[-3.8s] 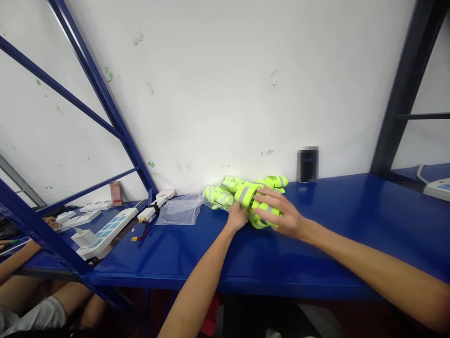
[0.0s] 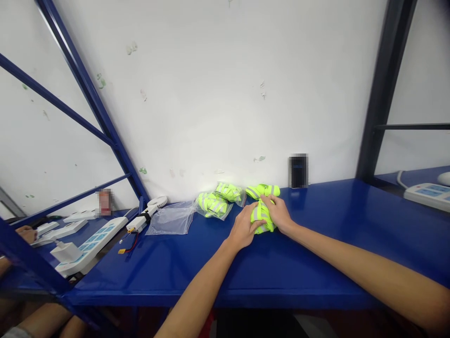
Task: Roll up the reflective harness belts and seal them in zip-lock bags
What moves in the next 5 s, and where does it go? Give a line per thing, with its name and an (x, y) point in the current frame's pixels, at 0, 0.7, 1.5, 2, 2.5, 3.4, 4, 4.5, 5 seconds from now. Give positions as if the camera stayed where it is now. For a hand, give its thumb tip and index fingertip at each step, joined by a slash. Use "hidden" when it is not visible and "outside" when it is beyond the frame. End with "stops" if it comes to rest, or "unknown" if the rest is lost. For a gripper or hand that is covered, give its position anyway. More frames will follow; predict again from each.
neon reflective harness belt: (262, 217) (255, 226) (257, 221) (256, 225) (255, 227) (257, 220) (257, 224) (236, 228) (227, 251)
clear zip-lock bag: (170, 222) (170, 222) (168, 220) (176, 255) (214, 230) (230, 224) (227, 226) (231, 231) (231, 250)
left hand: (264, 219)/(260, 204) (251, 207)/(248, 222) (191, 216)/(196, 214) (204, 247)/(195, 223) (247, 245)/(242, 213) (259, 241)/(254, 205) (259, 240)/(258, 209) (260, 237)/(259, 211) (259, 230)/(261, 210)
right hand: (261, 196)/(268, 206) (252, 239)/(246, 214) (254, 223)/(256, 212) (252, 225)/(258, 214) (252, 224)/(258, 214) (253, 214)/(251, 201) (258, 216)/(253, 203) (253, 224)/(251, 221) (248, 224)/(244, 238)

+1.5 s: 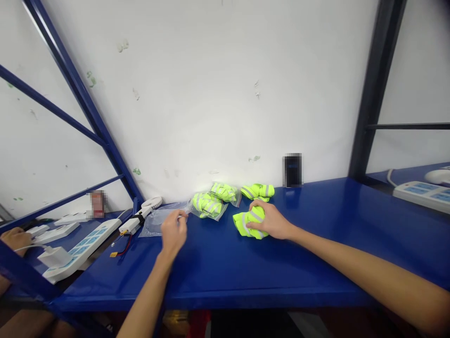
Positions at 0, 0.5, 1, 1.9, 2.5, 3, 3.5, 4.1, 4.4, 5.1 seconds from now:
neon reflective harness belt: (251, 223) (250, 226) (249, 228) (251, 222) (252, 225) (231, 230) (220, 253) (224, 256) (225, 253) (228, 255)
clear zip-lock bag: (162, 223) (169, 258) (207, 233) (224, 226) (220, 229) (224, 233) (223, 253) (227, 254) stops
left hand: (186, 218)/(190, 216) (198, 250)/(190, 225) (241, 247)/(236, 214) (254, 242)/(248, 206) (253, 242)/(252, 210) (254, 238)/(254, 212) (252, 232)/(255, 212) (238, 216)/(235, 228) (240, 224)/(236, 231) (244, 223)/(242, 230)
right hand: (248, 224)/(251, 213) (246, 227)/(252, 215) (246, 226)/(252, 215) (247, 215)/(246, 202) (252, 217)/(248, 204) (247, 225)/(246, 223) (241, 226)/(238, 239) (243, 238)/(249, 244) (244, 244)/(254, 245) (246, 231)/(247, 237)

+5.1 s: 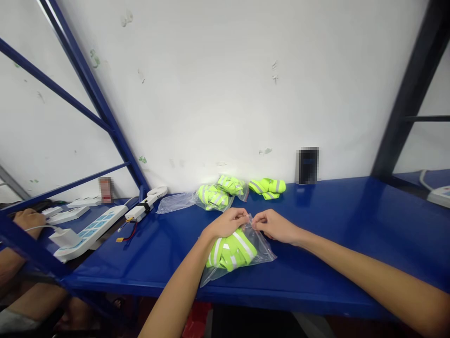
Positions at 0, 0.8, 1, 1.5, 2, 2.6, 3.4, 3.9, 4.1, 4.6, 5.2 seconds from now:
neon reflective harness belt: (232, 250) (231, 251) (230, 250) (231, 250) (231, 250) (231, 250) (231, 250) (231, 252) (231, 249) (233, 254) (259, 263)
clear zip-lock bag: (236, 250) (235, 251) (235, 250) (235, 250) (235, 250) (235, 250) (236, 250) (235, 252) (235, 249) (236, 256) (262, 266)

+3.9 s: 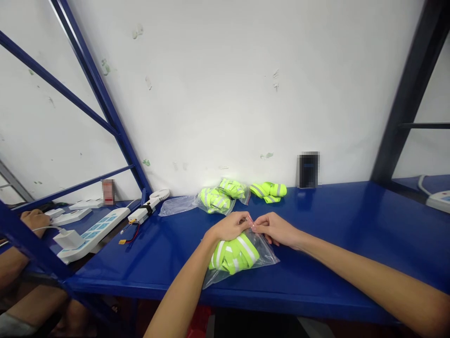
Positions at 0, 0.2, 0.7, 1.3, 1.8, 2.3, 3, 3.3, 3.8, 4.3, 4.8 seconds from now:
neon reflective harness belt: (234, 254) (234, 252) (236, 257) (262, 266) (261, 266) (262, 265) (263, 267) (266, 270) (264, 273) (271, 275) (229, 169)
clear zip-lock bag: (238, 254) (238, 252) (240, 259) (265, 269) (264, 268) (265, 269) (266, 269) (269, 273) (268, 276) (274, 278) (231, 171)
left hand: (253, 223)/(251, 229) (250, 219)/(250, 225) (249, 223)/(249, 227) (252, 227)/(254, 233) (257, 229)/(254, 231) (257, 226)/(255, 231) (258, 228)/(255, 231) (260, 228)/(257, 231) (262, 232)/(255, 234) (263, 232)/(245, 233) (186, 207)/(184, 203)
right hand: (252, 229)/(256, 236) (256, 231)/(259, 240) (253, 228)/(258, 237) (260, 226)/(261, 231) (260, 228)/(260, 232) (260, 227)/(260, 231) (261, 227)/(261, 232) (257, 226)/(259, 232) (262, 231)/(263, 235) (266, 233)/(269, 238) (256, 164)/(254, 167)

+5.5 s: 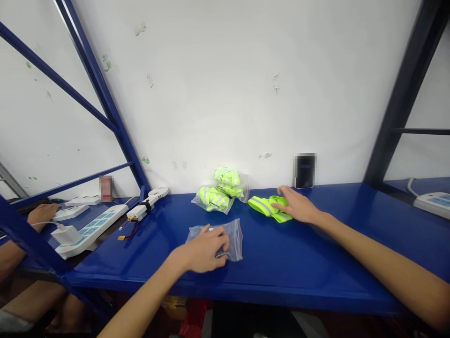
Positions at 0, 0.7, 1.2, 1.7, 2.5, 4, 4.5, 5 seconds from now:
neon reflective harness belt: (271, 207) (268, 209) (270, 211) (276, 220) (281, 216) (275, 243) (271, 256) (278, 256)
clear zip-lock bag: (215, 241) (206, 231) stops
left hand: (225, 258)/(225, 254) (252, 212)/(259, 214) (262, 223)/(264, 207) (254, 202)/(253, 191) (268, 215)/(261, 194) (260, 208)/(253, 187) (248, 193)/(248, 196) (258, 202)/(259, 202)
right hand: (274, 204)/(276, 197) (273, 217)/(264, 199) (277, 204)/(270, 194) (278, 200)/(273, 196) (280, 188)/(279, 201) (276, 192)/(274, 193) (272, 205)/(266, 184) (270, 193)/(266, 194)

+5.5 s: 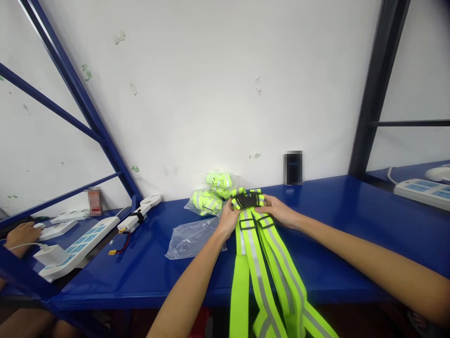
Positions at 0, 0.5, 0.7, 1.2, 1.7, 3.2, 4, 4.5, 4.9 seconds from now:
neon reflective harness belt: (266, 258) (268, 258) (266, 262) (267, 256) (268, 258) (264, 251) (266, 252) (264, 248) (266, 245)
right hand: (255, 210)/(249, 199) (255, 204)/(249, 200) (255, 204)/(246, 198) (257, 200)/(258, 184) (260, 205)/(252, 191) (259, 202)/(256, 187) (256, 206)/(255, 188) (256, 207)/(253, 196) (264, 196)/(260, 194)

